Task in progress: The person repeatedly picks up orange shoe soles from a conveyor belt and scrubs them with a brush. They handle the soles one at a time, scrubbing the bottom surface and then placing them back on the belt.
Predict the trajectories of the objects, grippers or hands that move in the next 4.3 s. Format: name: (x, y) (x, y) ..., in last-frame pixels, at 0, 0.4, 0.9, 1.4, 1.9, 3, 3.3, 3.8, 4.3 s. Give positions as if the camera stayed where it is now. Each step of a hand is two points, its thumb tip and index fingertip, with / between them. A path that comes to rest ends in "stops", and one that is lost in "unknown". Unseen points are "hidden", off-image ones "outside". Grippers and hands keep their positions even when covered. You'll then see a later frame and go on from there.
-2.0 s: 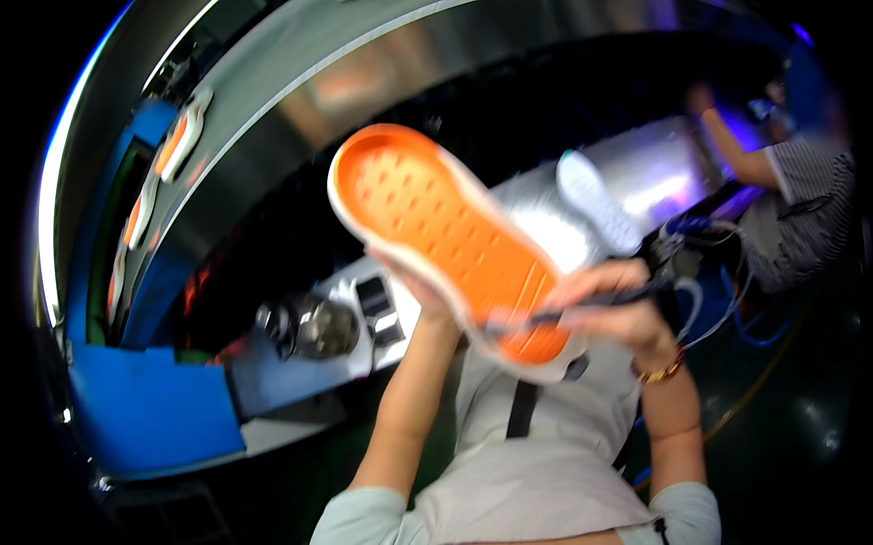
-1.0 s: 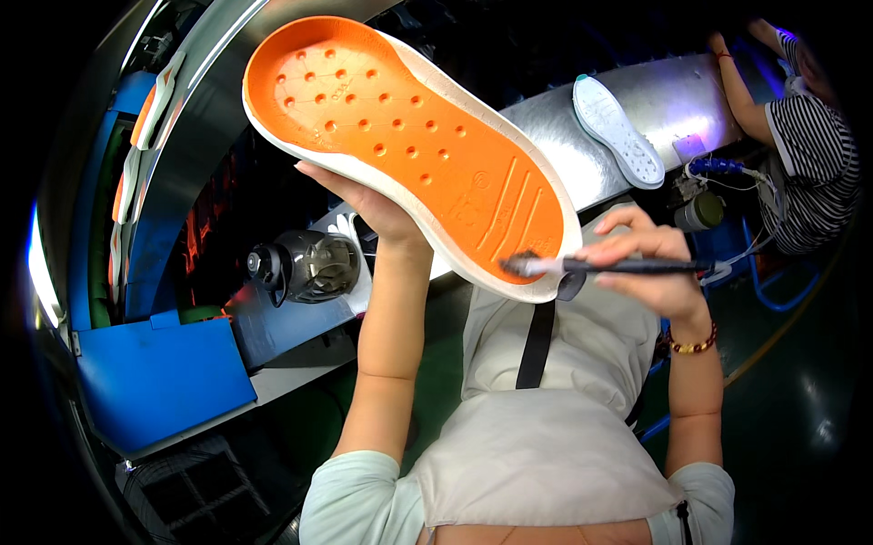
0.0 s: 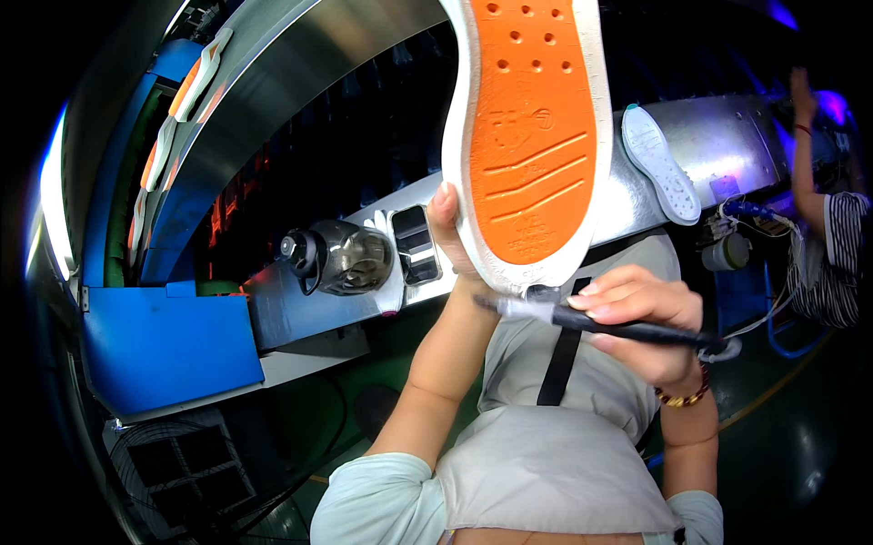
orange and white shoe sole: (529, 123) (537, 123) (597, 156) (604, 271) (579, 257) (540, 223) (586, 254) (567, 222) (506, 190)
black-handled brush: (593, 322) (611, 262) (617, 295) (651, 318) (666, 349) (614, 337) (634, 211) (644, 258) (639, 319)
left hand: (428, 194)/(505, 137) (431, 183)/(503, 129) (499, 159)/(556, 152) (555, 237)/(576, 253) (484, 218)/(535, 235) (481, 191)/(536, 177) (506, 203)/(578, 181) (482, 192)/(551, 164) (411, 191)/(458, 122)
right hand: (597, 334)/(596, 317) (621, 280)/(617, 261) (623, 320)/(618, 306) (643, 334)/(635, 323) (660, 362)/(653, 347) (589, 333)/(588, 320) (620, 213)/(617, 191) (633, 274)/(630, 253) (623, 335)/(620, 315)

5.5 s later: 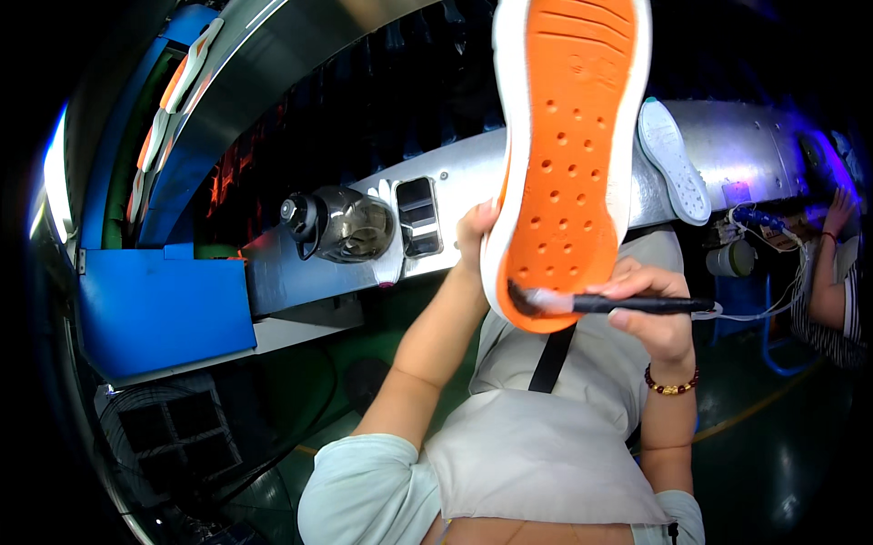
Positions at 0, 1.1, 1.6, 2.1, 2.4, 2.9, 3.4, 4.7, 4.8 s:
orange and white shoe sole: (566, 150) (562, 287) (538, 283) (532, 265) (578, 231) outside outside stops
black-handled brush: (607, 304) (656, 308) (668, 324) (679, 286) (698, 193) (694, 223) (696, 233) (683, 237) (681, 230)
left hand: (465, 199)/(534, 164) (528, 256)/(548, 263) (466, 250)/(494, 257) (460, 240)/(480, 245) (516, 211)/(557, 219) (219, 21)/outside outside outside outside
right hand: (610, 323)/(610, 298) (648, 326)/(642, 313) (662, 332)/(656, 320) (673, 304)/(666, 284) (682, 195)/(680, 184) (705, 229)/(703, 216) (701, 236)/(701, 228) (692, 243)/(691, 236) (690, 238)/(689, 231)

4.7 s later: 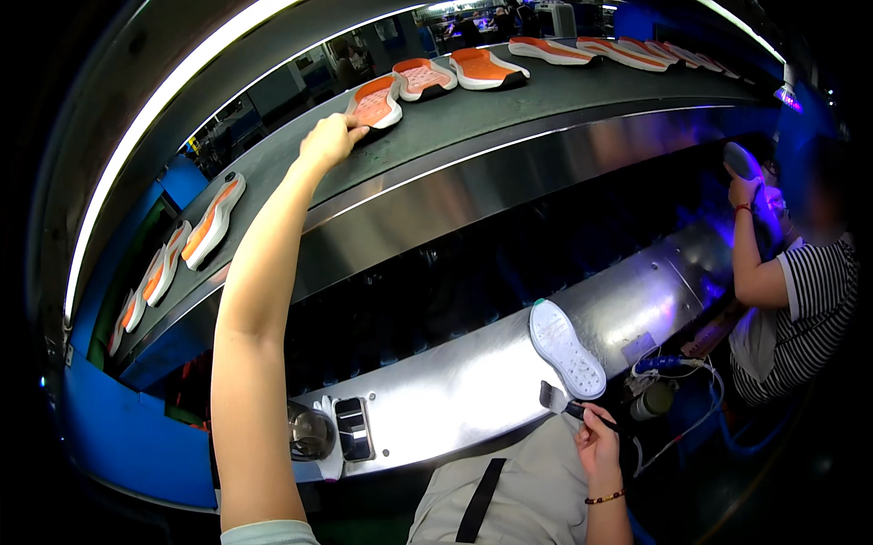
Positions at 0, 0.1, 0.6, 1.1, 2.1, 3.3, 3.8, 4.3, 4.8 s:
black-handled brush: (578, 411) (574, 407) (569, 399) (590, 403) (593, 390) (502, 443) (503, 430) (470, 425) (497, 398)
orange and white shoe sole: (375, 104) (368, 104) (331, 206) (294, 238) (344, 336) (465, 432) (464, 443) (459, 419) (474, 431)
left hand: (364, 130)/(358, 129) (356, 133)/(343, 132) (296, 269)/(325, 235) (269, 316)/(285, 270) (293, 412)/(348, 361) (393, 409)/(433, 387) (399, 415)/(450, 396) (408, 400)/(460, 385) (397, 398)/(446, 377)
right hand: (587, 413)/(587, 407) (583, 411)/(582, 405) (582, 400)/(580, 395) (600, 405)/(599, 398) (600, 392)/(600, 386) (492, 454)/(488, 441) (500, 431)/(497, 419) (460, 424)/(456, 412) (477, 411)/(475, 399)

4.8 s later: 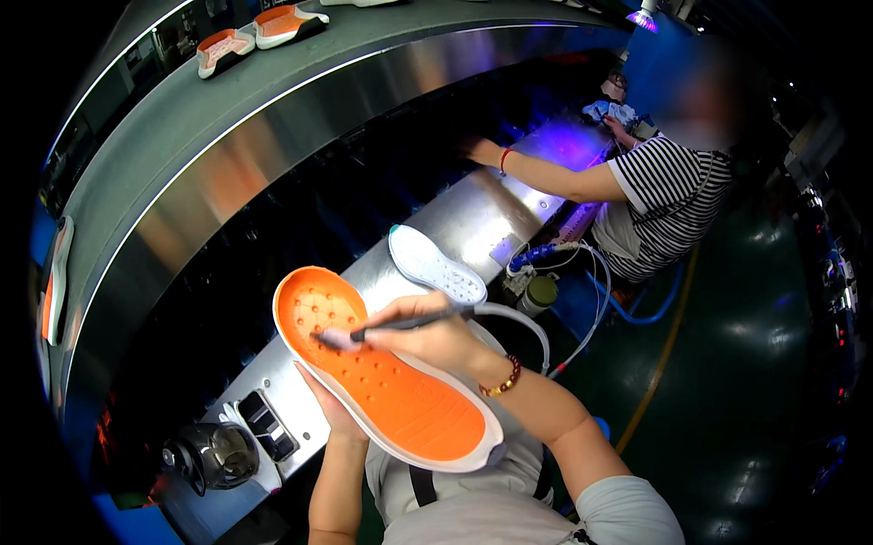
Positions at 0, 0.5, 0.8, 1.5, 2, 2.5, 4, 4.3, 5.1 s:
black-handled brush: (391, 327) (399, 392) (404, 408) (408, 379) (451, 404) (452, 403) (402, 398) (411, 433) (411, 410)
orange and white shoe sole: (382, 373) (361, 379) (367, 380) (330, 364) (298, 363) (295, 342) (278, 260) (288, 264) (310, 296)
left hand: (293, 369)/(331, 329) (281, 377)/(322, 332) (285, 377)/(330, 334) (253, 372)/(294, 316) (217, 373)/(244, 316) (224, 363)/(255, 311) (250, 402)/(285, 338) (253, 386)/(282, 337) (265, 376)/(291, 332)
right hand: (377, 348)/(369, 336) (390, 392)/(375, 377) (402, 400)/(390, 388) (410, 393)/(398, 381) (445, 417)/(432, 405) (445, 415)/(430, 404) (395, 409)/(389, 391) (401, 432)/(392, 416) (411, 409)/(399, 394)

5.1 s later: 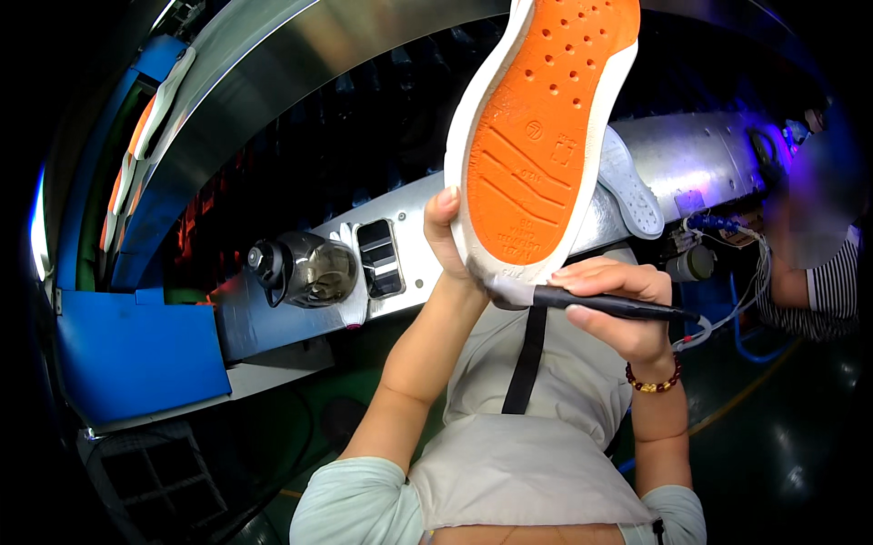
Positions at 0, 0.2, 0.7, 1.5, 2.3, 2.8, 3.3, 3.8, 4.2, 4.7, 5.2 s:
black-handled brush: (587, 302) (601, 274) (599, 280) (633, 309) (661, 276) (617, 259) (559, 275) (588, 257) (606, 310) (615, 334) (598, 299)
orange and white shoe sole: (539, 129) (539, 126) (578, 143) (578, 267) (557, 258) (553, 244) (538, 238) (545, 261) (486, 227) (455, 203) (455, 183)
left hand: (437, 195)/(498, 158) (435, 186)/(495, 149) (460, 165)/(523, 143) (519, 229)/(536, 245) (446, 230)/(489, 231) (515, 197)/(569, 204) (487, 206)/(547, 200) (477, 228)/(548, 211) (422, 225)/(487, 178) (369, 215)/(442, 137) (392, 224)/(460, 166)
right hand: (586, 301)/(585, 278) (599, 285)/(597, 264) (590, 299)/(589, 279) (629, 321)/(622, 312) (647, 293)/(643, 278) (613, 264)/(612, 251) (563, 273)/(565, 261) (576, 264)/(574, 245) (591, 312)/(589, 297) (601, 336)/(599, 318) (604, 313)/(603, 292)

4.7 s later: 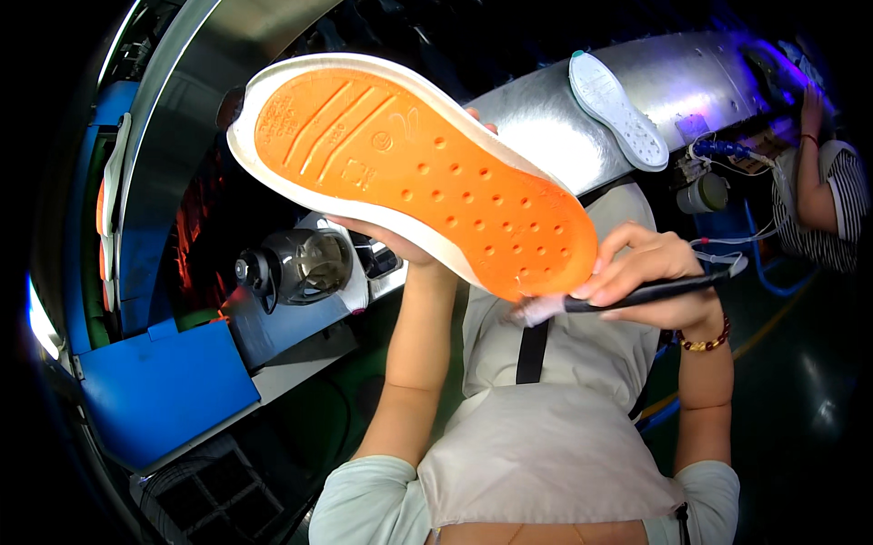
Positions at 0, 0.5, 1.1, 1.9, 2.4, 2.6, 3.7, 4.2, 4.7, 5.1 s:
black-handled brush: (617, 298) (595, 257) (606, 324) (641, 330) (643, 324) (648, 292) (646, 178) (637, 174) (619, 177) (629, 182)
orange and white shoe sole: (416, 174) (414, 151) (556, 190) (530, 294) (511, 292) (508, 283) (104, 121) (123, 117) stops
left hand: (325, 212)/(389, 106) (352, 213)/(419, 130) (488, 189)/(537, 192) (509, 252)/(524, 261) (449, 269)/(478, 260) (431, 271)/(473, 263) (108, 160)/(125, 101) outside outside outside
right hand: (602, 300)/(595, 283) (604, 272)/(600, 249) (597, 336)/(588, 327) (636, 337)/(626, 329) (639, 332)/(634, 325) (652, 306)/(643, 293) (659, 184)/(655, 170) (647, 178)/(643, 169) (633, 181)/(627, 173) (639, 182)/(634, 174)

